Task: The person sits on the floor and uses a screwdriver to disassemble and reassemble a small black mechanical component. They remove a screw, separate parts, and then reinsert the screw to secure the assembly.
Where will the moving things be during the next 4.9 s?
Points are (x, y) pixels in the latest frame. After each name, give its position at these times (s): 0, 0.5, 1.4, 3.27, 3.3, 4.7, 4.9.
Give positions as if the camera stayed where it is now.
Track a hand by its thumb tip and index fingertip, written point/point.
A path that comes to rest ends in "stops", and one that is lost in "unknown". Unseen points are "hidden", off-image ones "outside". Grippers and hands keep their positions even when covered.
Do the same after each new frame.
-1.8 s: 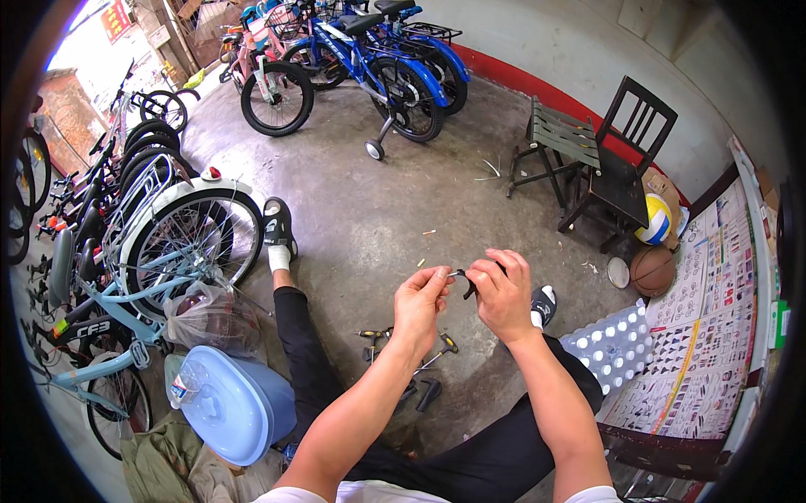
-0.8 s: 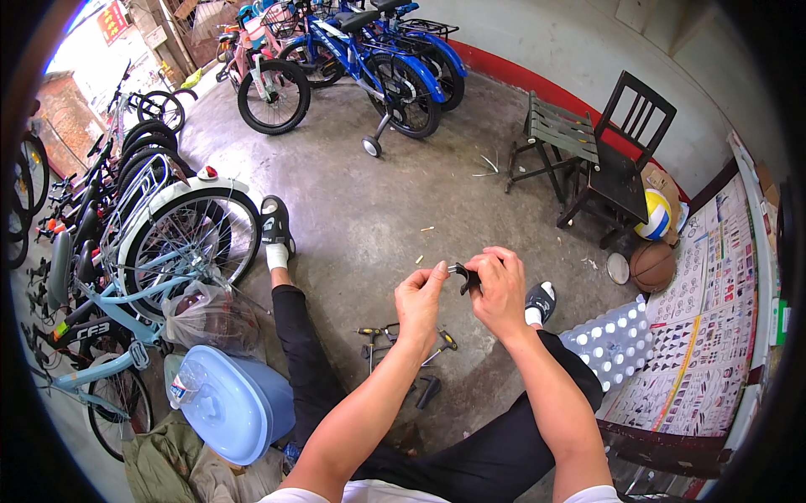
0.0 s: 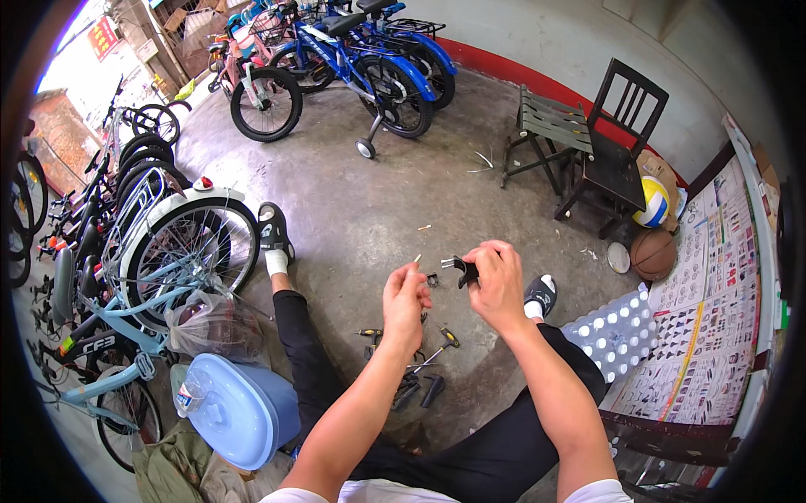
silver bolt: hidden (423, 299) (454, 283) (452, 282) (452, 282) (458, 273) (462, 266)
left hand: (417, 267)/(416, 265) (415, 299)/(423, 293) (443, 279)/(451, 280) (443, 277)/(447, 287) (444, 277)/(447, 287) (437, 292)/(426, 283) (408, 329)/(409, 325)

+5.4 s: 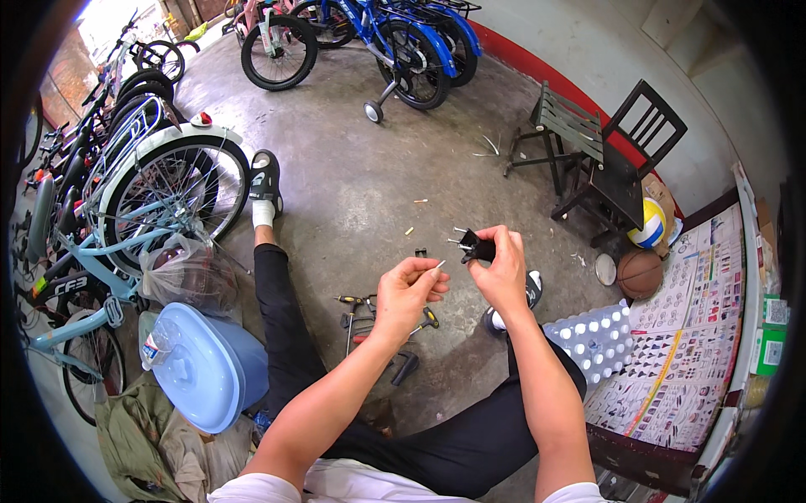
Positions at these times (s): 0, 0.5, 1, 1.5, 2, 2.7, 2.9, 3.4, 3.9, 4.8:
silver bolt: (440, 265) (455, 255) (457, 259) (456, 258) (456, 258) (457, 260) (457, 259) (455, 260) (457, 258) (476, 246)
left hand: (435, 270)/(437, 264) (449, 257)/(448, 249) (449, 257)/(448, 252) (450, 259)/(449, 243) (450, 258)/(452, 249) (450, 256)/(444, 243) (450, 259)/(446, 242) (449, 252)/(442, 239) (450, 251)/(444, 239) (448, 269)/(436, 245)
right hand: (473, 258)/(482, 238) (470, 262)/(480, 241) (471, 261)/(481, 242) (471, 261)/(481, 242) (469, 261)/(480, 241) (470, 261)/(481, 243) (470, 261)/(481, 241) (468, 261)/(480, 242) (470, 261)/(481, 242) (452, 255)/(478, 245)

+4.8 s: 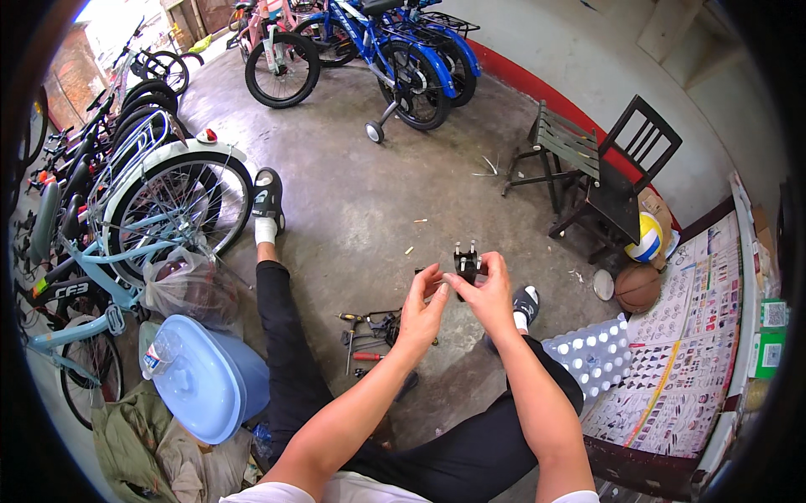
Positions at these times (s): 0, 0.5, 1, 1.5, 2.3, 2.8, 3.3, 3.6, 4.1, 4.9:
black bicycle stem: (466, 269) (418, 292) (420, 304) (426, 299) stops
silver bolt: (474, 265) (444, 280) (445, 298) (451, 295) (451, 296) stops
left hand: (447, 288)/(435, 264) (424, 307)/(418, 288) (419, 314)/(418, 303) (427, 308)/(426, 304) (426, 308)/(425, 295) (432, 309)/(432, 298) stops
right hand: (450, 275)/(476, 264) (461, 271)/(453, 268) (448, 295)/(453, 298) (455, 288)/(459, 294) (459, 290)/(465, 301) (458, 295)/(463, 303) (461, 289)/(466, 300) (461, 290)/(465, 304) (458, 295)/(462, 305) (460, 298)/(463, 302)

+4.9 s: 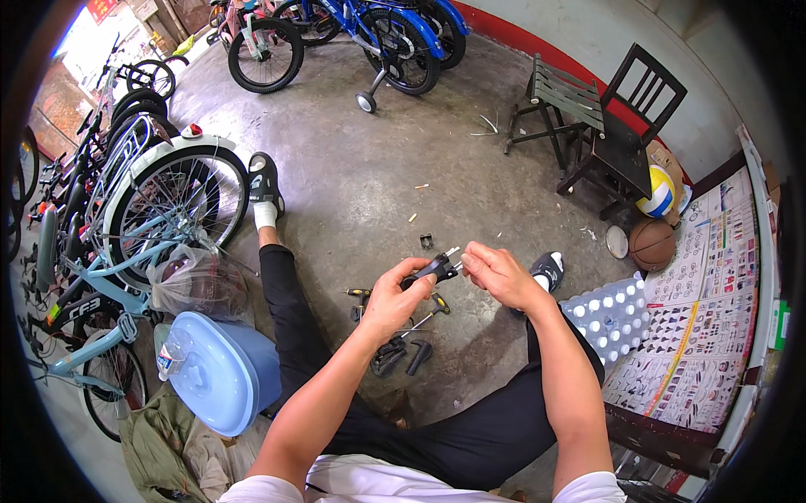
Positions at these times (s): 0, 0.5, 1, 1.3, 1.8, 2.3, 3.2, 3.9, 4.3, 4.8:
right hand: (462, 262)/(467, 267) (463, 261)/(468, 267) (460, 262)/(465, 267) (459, 260)/(466, 269) (457, 263)/(468, 273) (456, 261)/(466, 273) (459, 256)/(463, 267) (467, 249)/(468, 251) (467, 245)/(472, 258) (467, 252)/(471, 259)

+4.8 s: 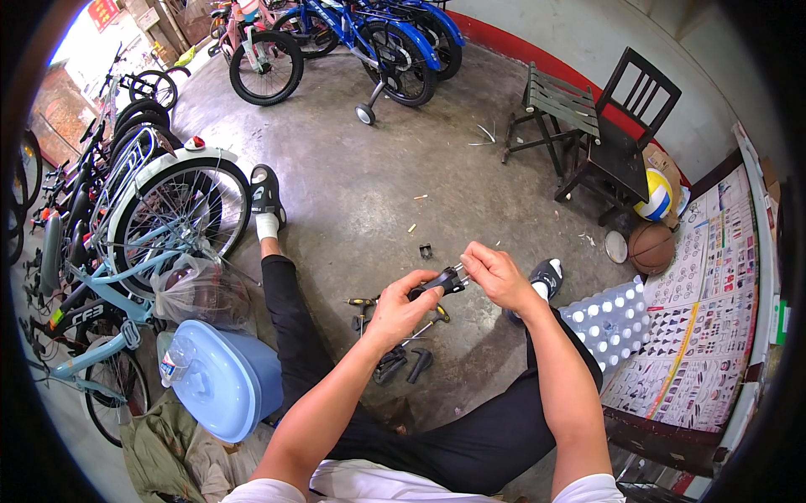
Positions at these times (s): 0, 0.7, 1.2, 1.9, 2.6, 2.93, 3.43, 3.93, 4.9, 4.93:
right hand: (462, 260)/(467, 267) (463, 256)/(471, 269) (463, 258)/(469, 267) (467, 259)/(457, 245) stops

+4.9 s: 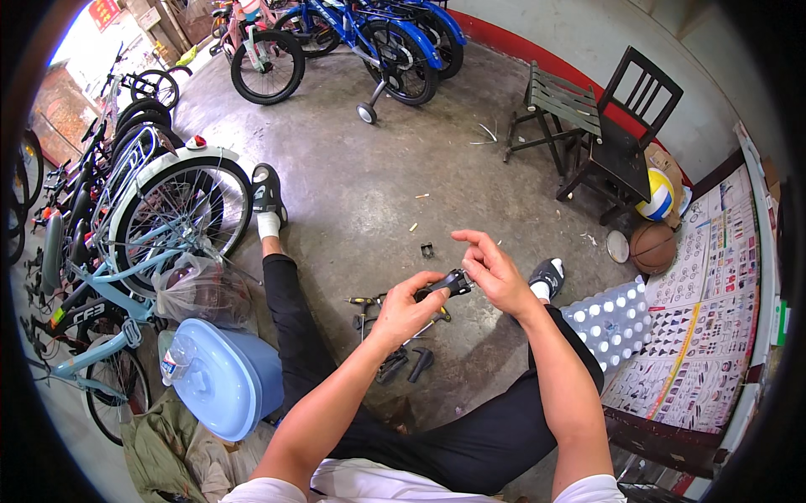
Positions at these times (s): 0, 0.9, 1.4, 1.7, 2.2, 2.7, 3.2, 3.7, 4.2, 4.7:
right hand: (465, 264)/(455, 239) (465, 267)/(454, 243) (464, 265)/(453, 242) (462, 265)/(451, 240) (459, 261)/(451, 247) (460, 270)/(467, 271) stops

